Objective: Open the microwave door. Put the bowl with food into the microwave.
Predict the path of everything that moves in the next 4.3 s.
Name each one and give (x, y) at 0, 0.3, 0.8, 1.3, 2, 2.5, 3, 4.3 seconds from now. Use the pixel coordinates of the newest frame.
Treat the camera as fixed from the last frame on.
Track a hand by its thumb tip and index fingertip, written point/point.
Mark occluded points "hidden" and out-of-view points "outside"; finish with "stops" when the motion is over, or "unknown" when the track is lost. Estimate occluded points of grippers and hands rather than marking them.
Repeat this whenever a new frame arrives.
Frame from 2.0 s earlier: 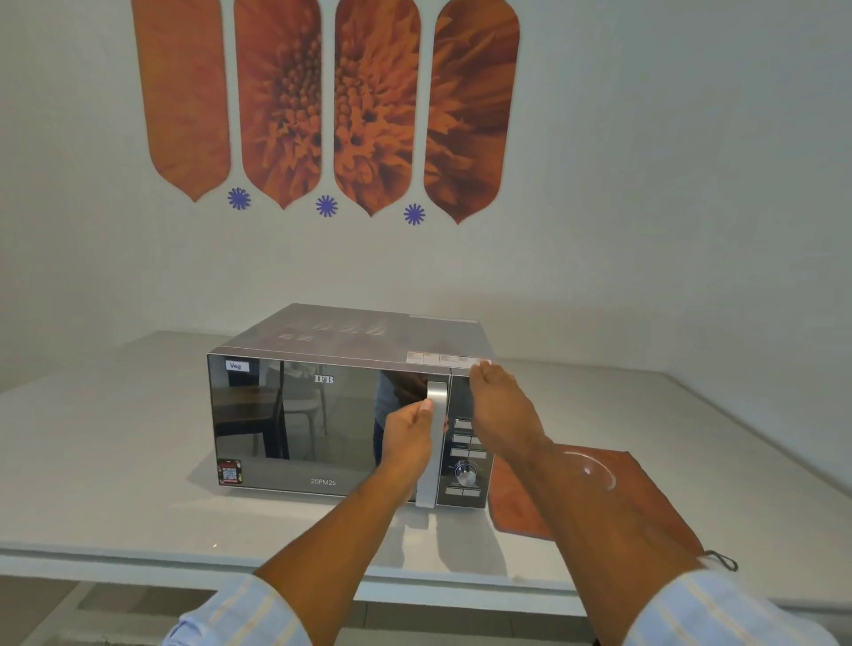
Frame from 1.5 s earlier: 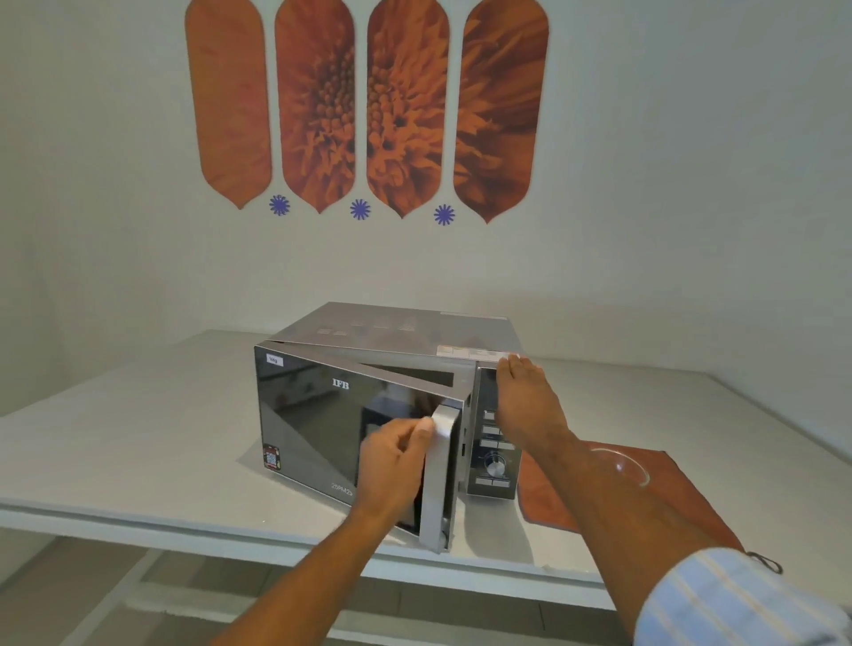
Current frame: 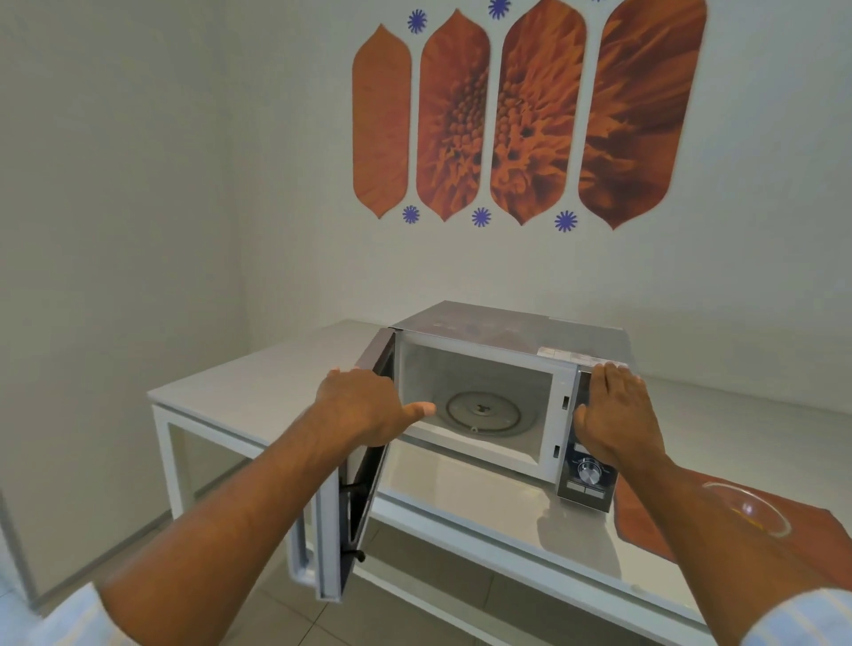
microwave door: (362, 453) (337, 451) (314, 436) stops
glass bowl with yellow food: (744, 513) (744, 513) (744, 513) (744, 513) (744, 513) (738, 514) (728, 505) (487, 421)
left hand: (440, 401)/(378, 429) (411, 401)/(345, 423) (423, 367)/(377, 356) (619, 405)/(605, 382) (703, 457)/(700, 466) (707, 487)/(735, 505) (684, 455)/(715, 488) (446, 389)/(475, 398)
right hand: (584, 407)/(596, 380) (583, 409)/(598, 380) (580, 400)/(597, 364) (697, 436)/(751, 414) (782, 499)/(829, 507) (775, 507)/(784, 511) (771, 502)/(772, 496) (518, 414)/(514, 411)

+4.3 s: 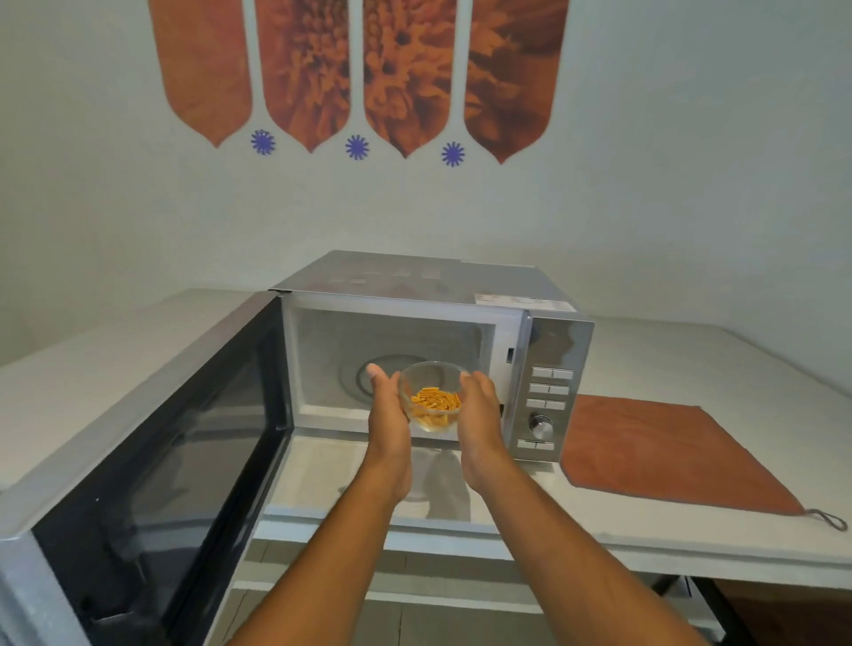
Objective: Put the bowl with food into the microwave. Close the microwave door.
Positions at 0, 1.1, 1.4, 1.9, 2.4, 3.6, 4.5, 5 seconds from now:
microwave door: (166, 466) (166, 466) (166, 466) (166, 466) (166, 466) (218, 463) (360, 435) (383, 392)
glass bowl with yellow food: (434, 397) (400, 360) (399, 359) (402, 361) (402, 361) (402, 361) (402, 361) hidden
left hand: (374, 366)/(405, 368) (354, 319)/(374, 341) (359, 323)/(380, 344) (361, 336)/(372, 342) (382, 362)/(364, 353) (230, 329)/(212, 358) (347, 341)/(345, 332) (418, 328)/(397, 299)
right hand: (467, 379)/(458, 376) (420, 337)/(414, 340) (419, 336)/(416, 338) (435, 339)/(452, 329) (422, 368)/(442, 344) (523, 330)/(541, 334) (529, 317)/(532, 321) (526, 314)/(528, 328)

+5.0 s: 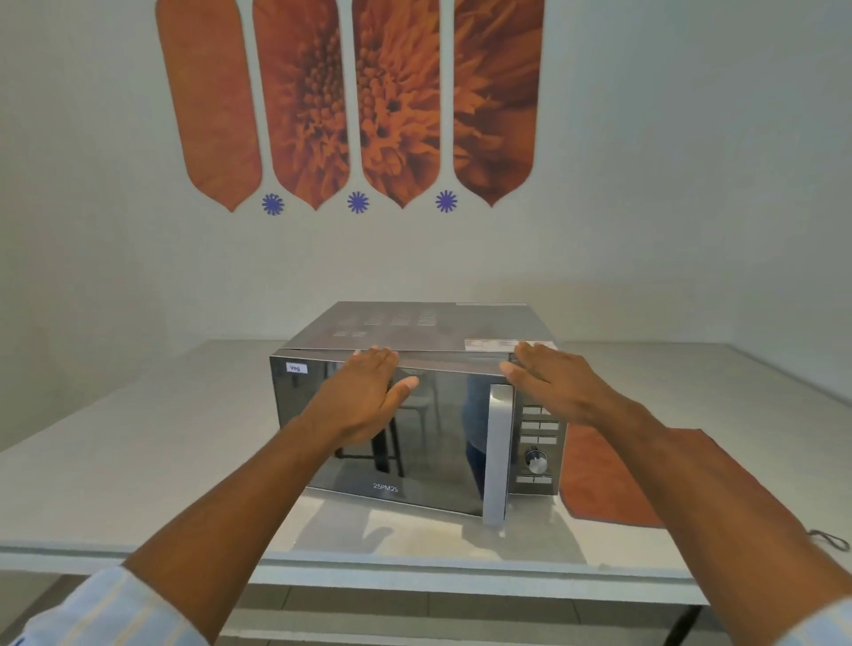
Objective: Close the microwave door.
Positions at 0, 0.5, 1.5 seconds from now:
right hand: (504, 363)/(512, 372) (512, 363)/(519, 358) (509, 355)/(518, 355)

